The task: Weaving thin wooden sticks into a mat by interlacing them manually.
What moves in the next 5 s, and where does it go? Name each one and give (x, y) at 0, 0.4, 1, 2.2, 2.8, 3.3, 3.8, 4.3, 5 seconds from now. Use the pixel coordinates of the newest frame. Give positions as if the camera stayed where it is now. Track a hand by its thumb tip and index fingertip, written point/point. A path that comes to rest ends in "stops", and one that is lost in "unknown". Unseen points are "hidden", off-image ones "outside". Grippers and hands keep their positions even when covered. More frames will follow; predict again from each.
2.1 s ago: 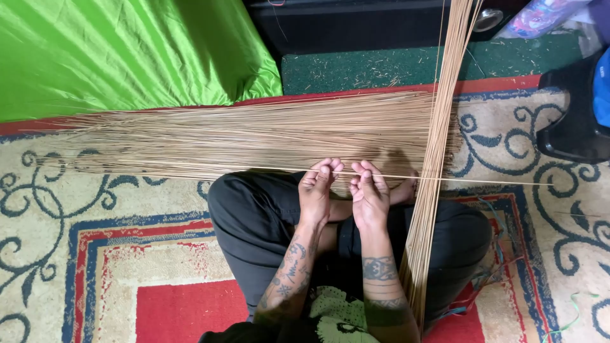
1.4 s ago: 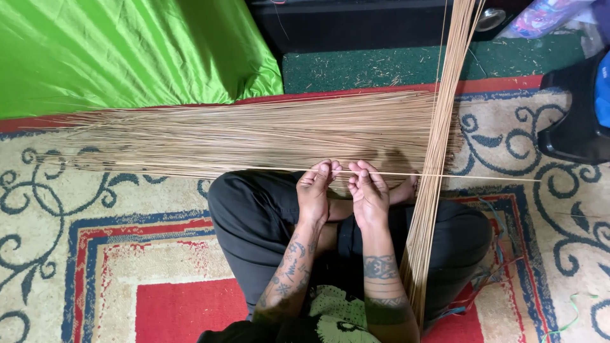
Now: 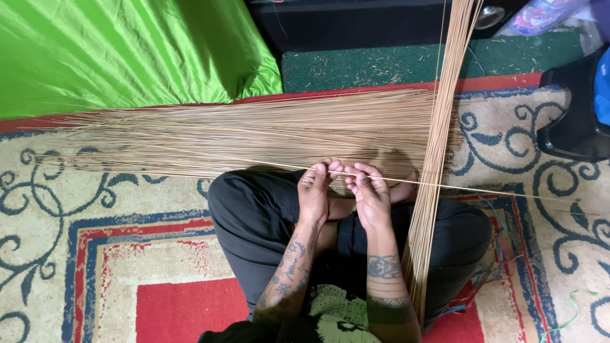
thin wooden stick: (355, 175) (352, 172) (354, 173) (362, 174) (362, 171) (364, 173) (399, 173) (447, 187) (491, 162)
left hand: (321, 165)/(329, 159) (287, 163)/(306, 153) (277, 161)/(298, 153) (294, 167)/(295, 154) (302, 167)/(302, 151) (300, 165)/(302, 162) (258, 163)/(264, 154) (286, 161)/(292, 155) (291, 163)/(301, 156)
right hand: (358, 173)/(357, 163) (384, 168)/(379, 164) (389, 166)/(384, 163) (388, 166)/(385, 163) (374, 169)/(373, 161) (384, 167)/(377, 164) (400, 167)/(392, 165) (353, 174)/(344, 167) (390, 167)/(384, 160)

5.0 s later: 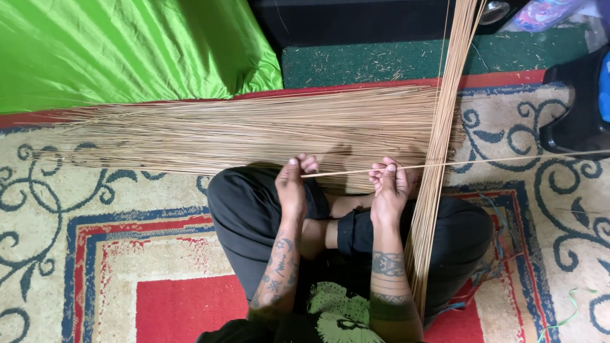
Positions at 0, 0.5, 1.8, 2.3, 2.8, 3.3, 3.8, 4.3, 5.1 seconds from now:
bundle of thin wooden sticks: (438, 152) (438, 152) (449, 149) (450, 147) (449, 149) (442, 149) (437, 147) stops
thin wooden stick: (496, 159) (430, 75) hidden hidden hidden hidden hidden hidden hidden
thin wooden stick: hidden hidden hidden hidden hidden hidden hidden (251, 121) (324, 187)
left hand: (292, 160)/(302, 152) (343, 183)/(342, 175) (450, 161)/(446, 141) (452, 161)/(446, 141) (445, 157)/(433, 139) (426, 154)/(419, 138) (312, 152)/(315, 148) (254, 124)/(255, 123) (350, 198)/(348, 188)
right hand: (392, 164)/(386, 157) (423, 181)/(428, 177) (494, 163)/(482, 155) (502, 178)/(487, 166) (476, 161)/(463, 149) (468, 157)/(455, 144) (479, 158)/(457, 149) (481, 157)/(458, 151) (368, 191)/(358, 187)

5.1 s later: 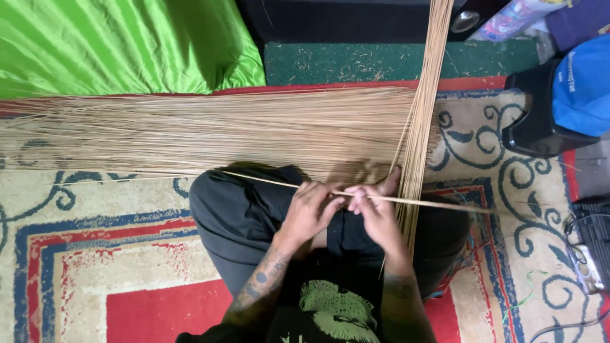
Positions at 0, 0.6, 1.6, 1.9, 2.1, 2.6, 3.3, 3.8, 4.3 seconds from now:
thin wooden stick: (315, 189) (318, 198) (453, 144) (445, 188) (433, 187) (423, 187) (381, 176) (310, 157) (291, 156)
left hand: (343, 200)/(341, 189) (325, 201)/(327, 199) (306, 198)/(304, 194) (297, 196)/(294, 191) (254, 183)/(258, 177) (238, 179)/(238, 170) (226, 154)/(224, 143) (335, 158)/(336, 149) (313, 154)/(315, 147)
right hand: (357, 192)/(346, 188) (331, 195)/(328, 192) (384, 183)/(387, 167) (384, 184)/(377, 174) (406, 183)/(398, 174) (404, 182)/(397, 173) (438, 180)/(439, 172) (377, 168)/(373, 159) (393, 165)/(388, 159)

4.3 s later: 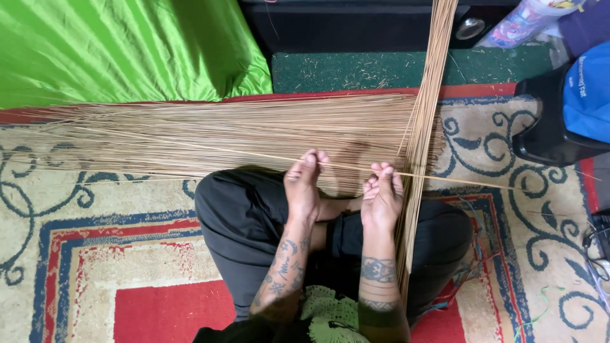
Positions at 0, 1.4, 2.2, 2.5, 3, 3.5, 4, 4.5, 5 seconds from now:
thin wooden stick: (291, 159) (264, 160) (224, 161) (174, 156) (415, 116) (476, 180) (430, 185) (408, 182) (412, 185)
left hand: (312, 157)/(314, 150) (331, 166)/(338, 156) (312, 163)/(314, 157) (280, 157)/(284, 151) (322, 174)/(323, 161) (287, 187)/(290, 186) (225, 151)/(228, 142) (240, 151)/(239, 141) (323, 171)/(323, 165)
right hand: (392, 168)/(387, 162) (381, 171)/(370, 164) (396, 171)/(397, 164) (392, 172)/(439, 172) (380, 177)/(371, 166) (416, 176)/(418, 167) (365, 172)/(361, 162) (370, 170)/(369, 163) (375, 175)/(369, 167)

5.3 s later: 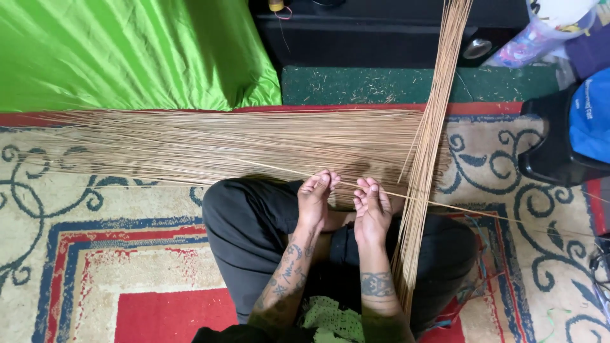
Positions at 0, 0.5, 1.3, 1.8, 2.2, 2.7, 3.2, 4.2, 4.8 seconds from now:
thin wooden stick: (419, 200) (425, 183) (409, 185) (420, 183) (468, 180) (473, 111) hidden hidden hidden
left hand: (327, 176)/(328, 170) (251, 164)/(255, 159) (283, 170)/(287, 163) (220, 175)/(240, 166) (263, 179)/(271, 172) (365, 196)/(363, 195) (315, 175)/(315, 159) (278, 154)/(278, 155) (289, 139)/(293, 140)
right hand: (375, 185)/(371, 176) (390, 176)/(387, 169) (364, 184)/(362, 176) (372, 182)/(372, 178) (419, 182)/(418, 170) (449, 157)/(449, 150) (435, 161)/(438, 157) (433, 170)/(430, 168) (310, 149)/(307, 130)

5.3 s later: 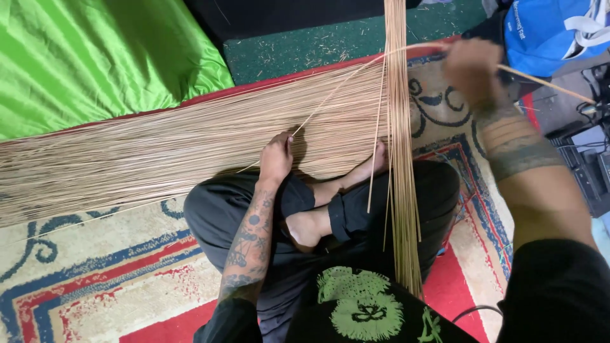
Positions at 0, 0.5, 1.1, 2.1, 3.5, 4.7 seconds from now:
thin wooden stick: (391, 52) (548, 79) (429, 48) (430, 117) (408, 122) (382, 146)
left hand: (289, 140)/(290, 137) (298, 140)/(300, 140) (299, 164)/(309, 173) (232, 138)/(236, 149) (210, 148)/(212, 145) (395, 139)/(397, 132)
right hand: (459, 53)/(462, 64) (602, 30)/(591, 39) (382, 98)/(378, 92) (446, 116)/(441, 110) (480, 105)/(472, 104) (460, 117)/(451, 114)

